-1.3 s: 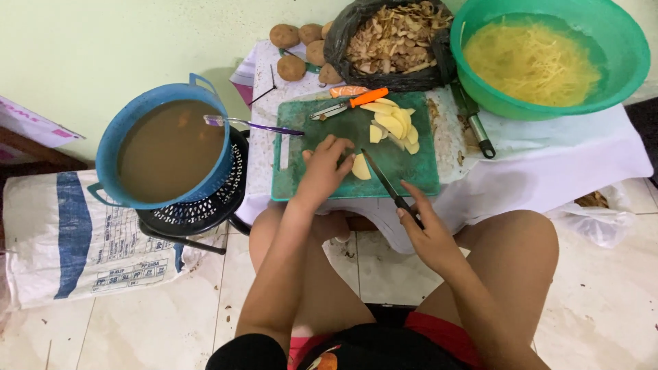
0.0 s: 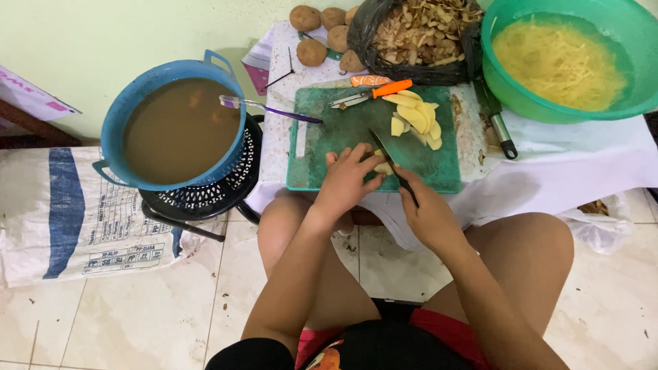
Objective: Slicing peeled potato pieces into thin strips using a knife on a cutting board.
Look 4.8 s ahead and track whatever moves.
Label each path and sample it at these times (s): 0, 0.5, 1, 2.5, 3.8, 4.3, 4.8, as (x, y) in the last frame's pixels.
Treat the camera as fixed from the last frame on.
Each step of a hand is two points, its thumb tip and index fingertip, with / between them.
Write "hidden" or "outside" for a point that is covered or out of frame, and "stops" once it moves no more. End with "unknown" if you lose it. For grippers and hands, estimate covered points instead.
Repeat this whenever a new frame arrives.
black-handled kitchen knife: (394, 168) (412, 190) (406, 186) (406, 182) (404, 181) (394, 174) (415, 203)
right hand: (403, 187)/(396, 167) (423, 211)/(416, 187) (417, 207)/(410, 184) (417, 203)/(409, 179) (416, 202)/(408, 179) (405, 193)/(399, 174) (429, 226)/(422, 204)

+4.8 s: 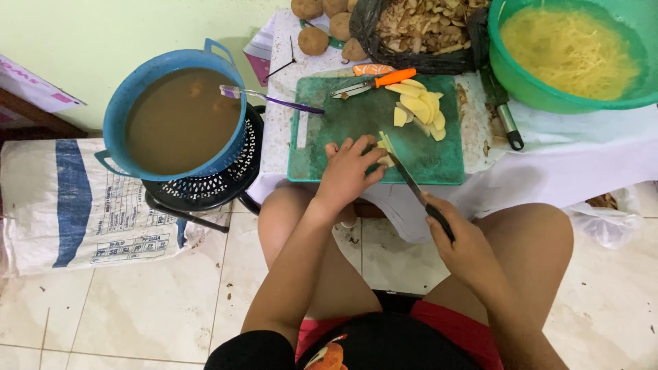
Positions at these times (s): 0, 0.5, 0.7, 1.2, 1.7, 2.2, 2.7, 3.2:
black-handled kitchen knife: (419, 196) (408, 175) (402, 167) (417, 195) (409, 179) (404, 178) (406, 178) (396, 163)
right hand: (433, 220)/(426, 198) (418, 196)/(411, 174) (414, 190)/(408, 170) (431, 221)/(424, 198) (421, 197)/(412, 176) (416, 199)/(409, 178) (417, 196)/(409, 175) (409, 185)/(400, 166)

